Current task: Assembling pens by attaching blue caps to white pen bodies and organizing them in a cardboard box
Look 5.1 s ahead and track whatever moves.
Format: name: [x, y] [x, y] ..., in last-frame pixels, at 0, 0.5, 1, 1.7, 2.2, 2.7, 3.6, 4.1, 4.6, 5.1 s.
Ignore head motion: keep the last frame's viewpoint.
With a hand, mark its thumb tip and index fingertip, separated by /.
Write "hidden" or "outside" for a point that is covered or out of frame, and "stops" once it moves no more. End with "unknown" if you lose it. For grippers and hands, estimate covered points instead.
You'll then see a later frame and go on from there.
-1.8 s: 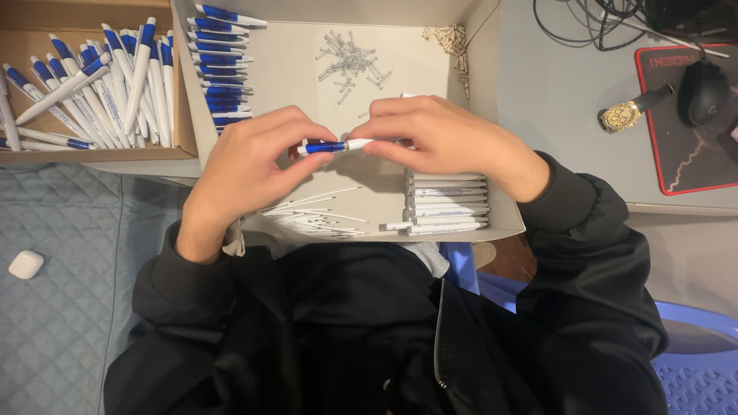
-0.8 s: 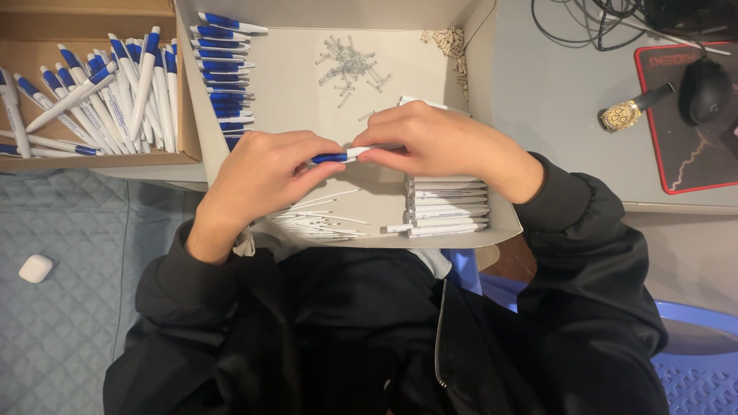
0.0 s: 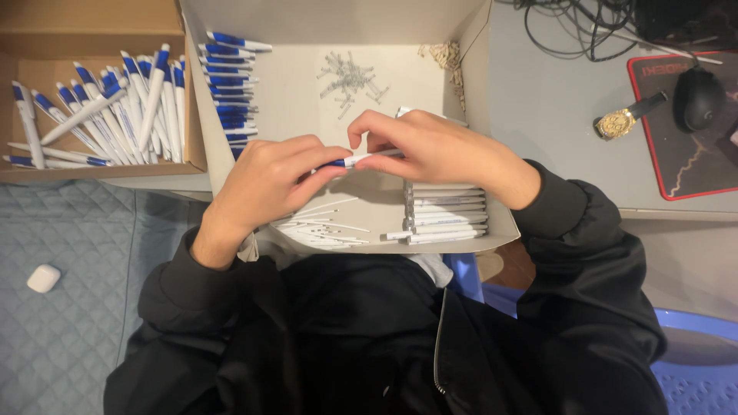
white pen with blue cap: [369, 158] [364, 149] [360, 157] [359, 161] [360, 159] [361, 165] stops
left hand: [339, 165]/[346, 156] [328, 161]/[338, 153] [336, 166]/[354, 148] [341, 174]/[347, 162] [338, 167]/[337, 167] [342, 174]/[345, 168] [341, 174]/[341, 176] [342, 176]/[344, 176] [343, 182]/[346, 176] [343, 179]/[337, 181]
right hand: [363, 169]/[360, 149] [415, 143]/[396, 136] [412, 160]/[391, 159] [414, 152]/[406, 168] [408, 166]/[402, 169] [403, 164]/[408, 179] [404, 174]/[395, 166] [405, 168]/[400, 176] [408, 165]/[415, 185] [404, 173]/[404, 179]

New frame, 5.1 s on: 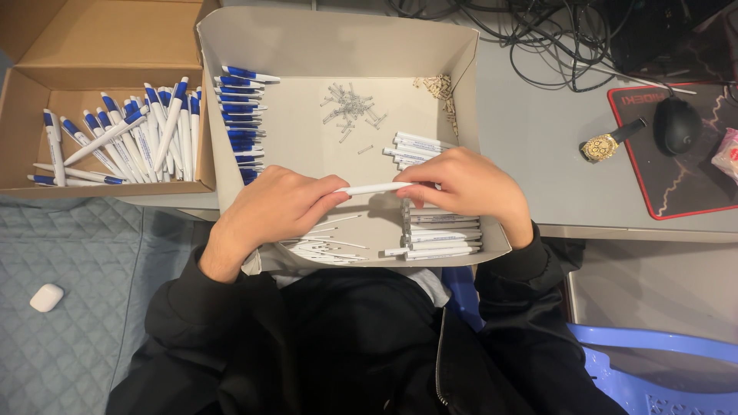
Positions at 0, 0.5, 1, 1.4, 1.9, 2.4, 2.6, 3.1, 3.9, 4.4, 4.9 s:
right hand: [400, 192]/[400, 198] [401, 188]/[417, 204] [398, 199]/[397, 192] [401, 191]/[409, 202] [403, 188]/[410, 203] [403, 191]/[412, 201] [403, 190]/[417, 204] [403, 189]/[409, 207] [402, 192]/[417, 206] [396, 191]/[421, 211] [398, 197]/[400, 202]

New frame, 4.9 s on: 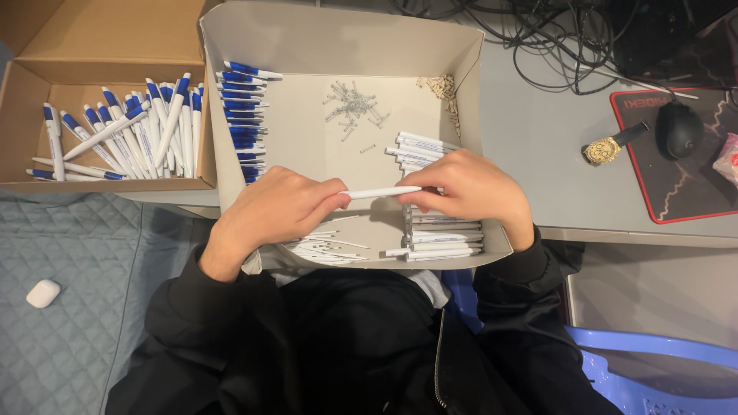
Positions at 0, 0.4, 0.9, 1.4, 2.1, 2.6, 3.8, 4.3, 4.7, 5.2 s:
white pen with blue cap: [363, 194] [363, 194] [361, 195] [362, 192] [361, 190] [362, 190] [350, 179] [104, 95] [122, 108] [149, 127]
left hand: [345, 197]/[331, 206] [344, 195]/[334, 204] [349, 205]/[339, 201] [347, 199]/[332, 205] [345, 198]/[346, 189] [347, 202]/[350, 188] [318, 183]/[320, 171] [98, 36]/[86, 55] [146, 81]/[120, 56] [326, 217]/[323, 207]
right hand: [401, 198]/[402, 202] [399, 197]/[419, 208] [400, 195]/[429, 217] [403, 191]/[406, 203] [405, 190]/[415, 203] [405, 190]/[415, 205] [404, 193]/[420, 210] [408, 198]/[417, 207] stops

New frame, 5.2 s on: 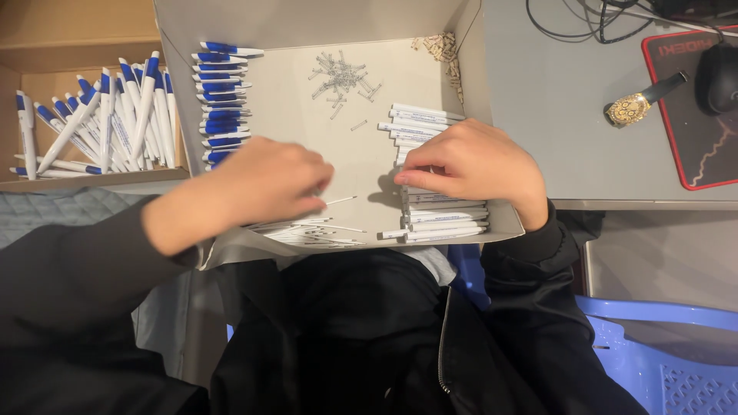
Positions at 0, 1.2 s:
thin white ink refill: [322, 205] [359, 117]
left hand: [316, 203]/[313, 192] [351, 130]/[341, 126]

